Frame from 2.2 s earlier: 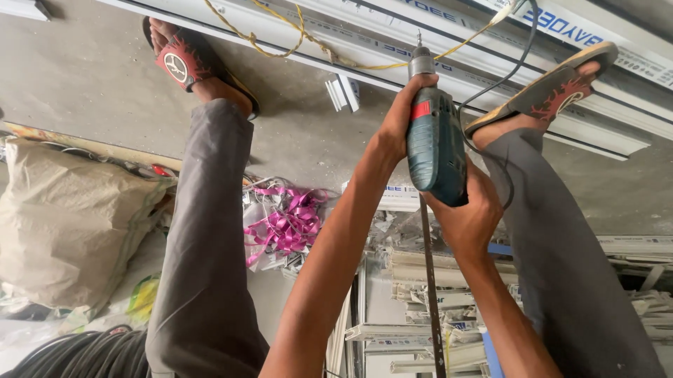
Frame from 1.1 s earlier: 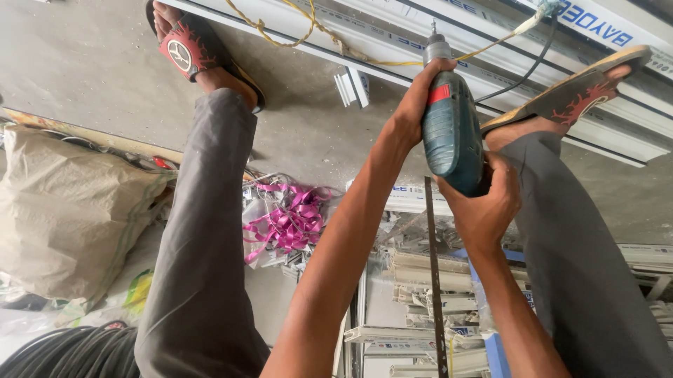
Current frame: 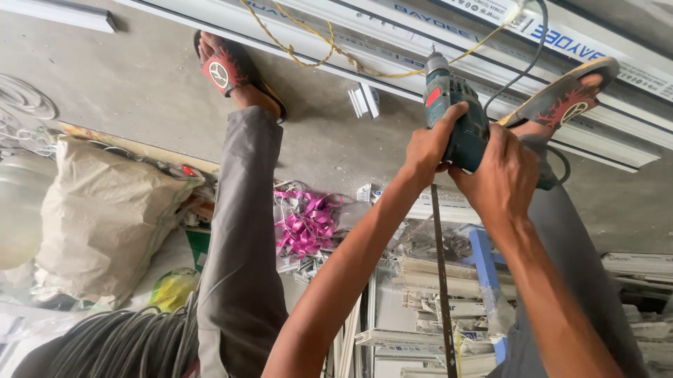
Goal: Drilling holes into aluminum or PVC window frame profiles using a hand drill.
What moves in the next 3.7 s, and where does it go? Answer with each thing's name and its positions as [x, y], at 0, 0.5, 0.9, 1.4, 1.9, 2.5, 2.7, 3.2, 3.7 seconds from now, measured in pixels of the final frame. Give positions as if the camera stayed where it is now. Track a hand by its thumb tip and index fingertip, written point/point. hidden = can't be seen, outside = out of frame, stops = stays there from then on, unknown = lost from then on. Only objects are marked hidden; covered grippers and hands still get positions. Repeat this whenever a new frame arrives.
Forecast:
teal corded electric drill: [454, 118] [465, 113] [465, 114] [462, 118] [461, 116] [459, 121] [462, 114] [454, 130] [405, 203]
left hand: [464, 106]/[451, 138] [475, 110]/[449, 140] [468, 111]/[456, 137] [452, 119]/[468, 126] [450, 118]/[471, 125] [442, 114]/[469, 115] [449, 112]/[467, 113] [371, 138]/[370, 157] [271, 156]/[276, 169]
right hand: [456, 162]/[489, 124] [467, 152]/[493, 106] [471, 154]/[490, 105] [475, 152]/[478, 110] [478, 150]/[473, 111] [472, 142]/[465, 102] [476, 151]/[472, 102] [448, 166]/[479, 116] [392, 219]/[416, 222]

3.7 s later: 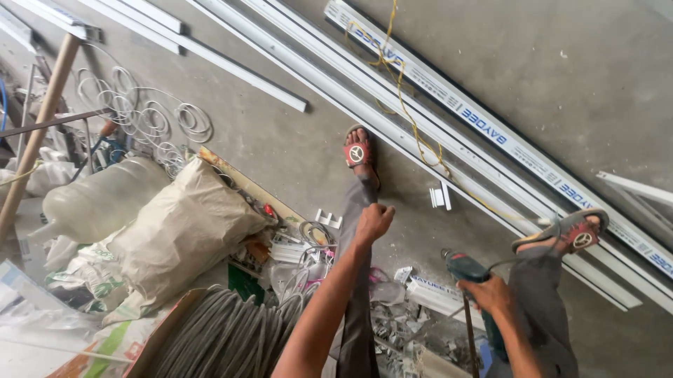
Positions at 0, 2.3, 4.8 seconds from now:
teal corded electric drill: [470, 273] [465, 274] [519, 248]
left hand: [392, 206]/[385, 217] [337, 209]/[334, 214] [325, 301]/[315, 306]
right hand: [459, 282]/[473, 291] [455, 269]/[456, 285] [511, 255]/[512, 243]

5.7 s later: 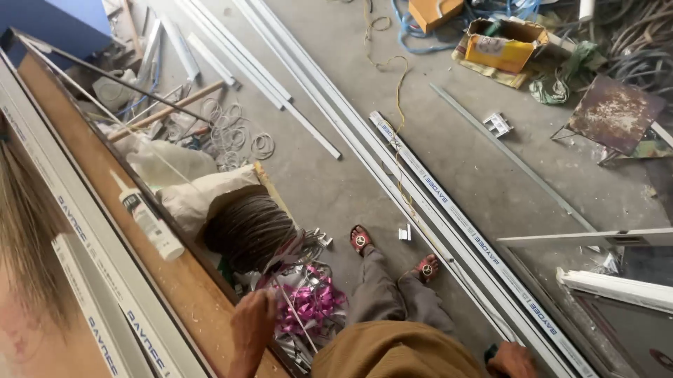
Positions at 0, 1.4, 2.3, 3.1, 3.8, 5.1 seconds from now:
teal corded electric drill: [492, 357] hidden [459, 302] [409, 290] [426, 273] hidden
left hand: [272, 292]/[268, 304] [267, 289]/[264, 307] outside [380, 297]/[384, 299] [390, 297]/[394, 300] [406, 345]/[414, 349]

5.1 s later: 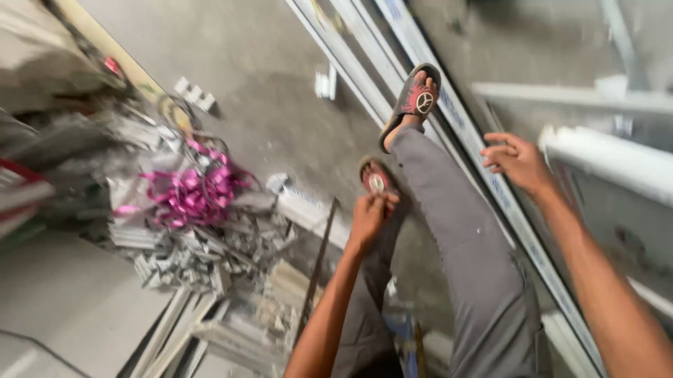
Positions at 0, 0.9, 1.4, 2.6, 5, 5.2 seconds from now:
long white PVC frame profile: [342, 63] [406, 164] [401, 284] hidden hidden hidden
left hand: [381, 197]/[394, 201] [439, 205]/[427, 209] outside unknown
right hand: [491, 156]/[488, 143] [527, 299]/[523, 290] [562, 367]/[507, 349] unknown

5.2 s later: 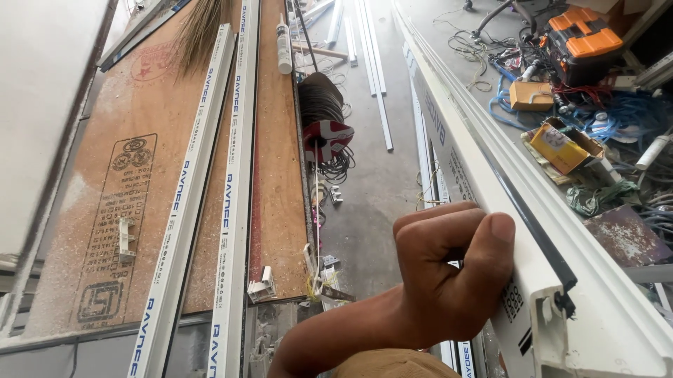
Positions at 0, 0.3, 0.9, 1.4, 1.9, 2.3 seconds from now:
long white PVC frame profile: [494, 184] [500, 174] [456, 217] [469, 296] [445, 318] [442, 303]
left hand: [503, 219]/[476, 281] [497, 199]/[474, 266] [450, 334]/[444, 357] outside outside outside

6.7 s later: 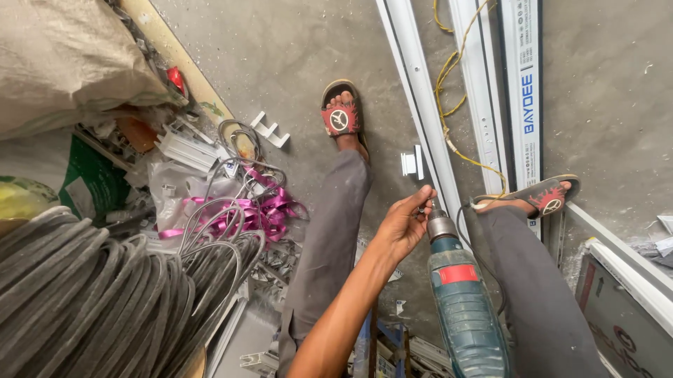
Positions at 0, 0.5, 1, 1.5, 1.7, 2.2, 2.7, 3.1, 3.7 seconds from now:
teal corded electric drill: hidden hidden hidden [428, 245] [398, 201] [400, 159] [408, 151] [415, 147] [399, 134]
long white PVC frame profile: [421, 110] [421, 110] [421, 110] [421, 110] [421, 110] [421, 110] [401, 111] [401, 117] [386, 84]
left hand: [425, 190]/[432, 194] [426, 191]/[433, 195] [423, 179]/[433, 183] [420, 150]/[426, 154] [409, 130]/[415, 134] [398, 113]/[406, 112] [398, 112]/[403, 113] [398, 113]/[403, 111] [398, 131]/[393, 156]

